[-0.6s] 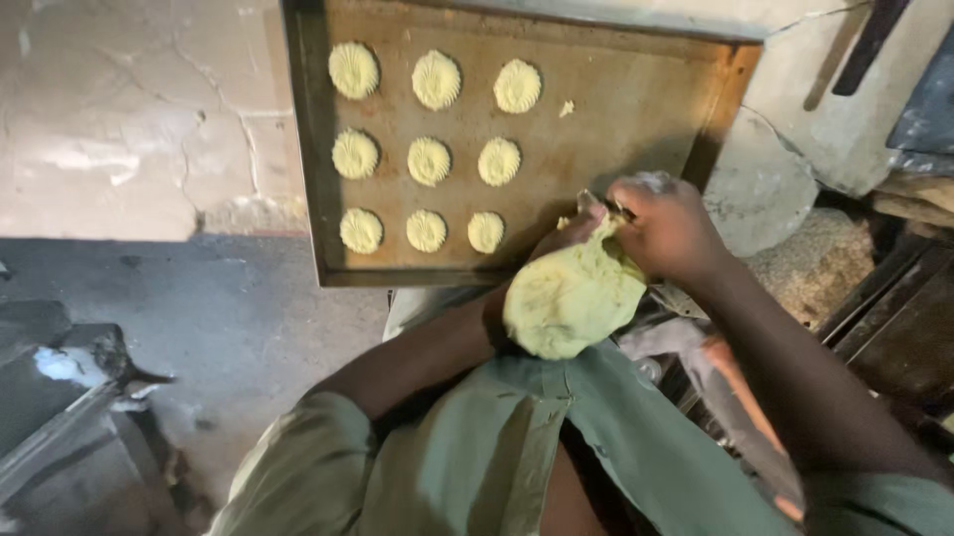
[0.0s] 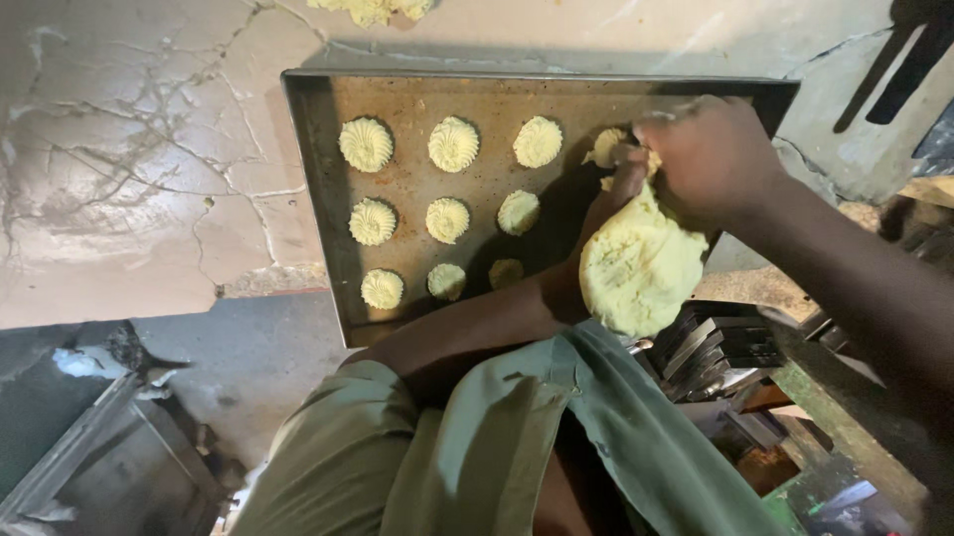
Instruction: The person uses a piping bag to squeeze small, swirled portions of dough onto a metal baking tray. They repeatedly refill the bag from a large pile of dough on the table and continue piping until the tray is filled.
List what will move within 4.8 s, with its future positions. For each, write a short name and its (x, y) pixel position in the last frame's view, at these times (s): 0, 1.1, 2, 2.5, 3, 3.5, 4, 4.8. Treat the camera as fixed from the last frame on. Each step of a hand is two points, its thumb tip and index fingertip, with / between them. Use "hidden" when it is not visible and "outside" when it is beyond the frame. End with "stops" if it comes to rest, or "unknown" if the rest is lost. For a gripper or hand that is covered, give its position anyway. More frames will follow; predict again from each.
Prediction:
large lump of yellow dough: (639, 268) (591, 352) (648, 337) (701, 242) (664, 286) (653, 325) (642, 336) (681, 376)
small metal piping tool: (638, 137) (580, 257) (678, 257) (686, 144) (676, 196) (660, 237) (630, 248) (824, 465)
left hand: (644, 165)/(677, 194) (589, 266)/(619, 292) (683, 254)/(710, 278) (711, 148)/(745, 178) (676, 198)/(710, 226) (649, 237)/(688, 259) (634, 267)/(669, 282) (734, 318)/(779, 330)
right hand: (662, 176)/(643, 140) (589, 257)/(589, 245) (699, 287)/(702, 222) (738, 161)/(727, 157) (705, 232)/(709, 210) (681, 247)/(674, 229) (649, 254)/(649, 237) (802, 514)/(850, 469)

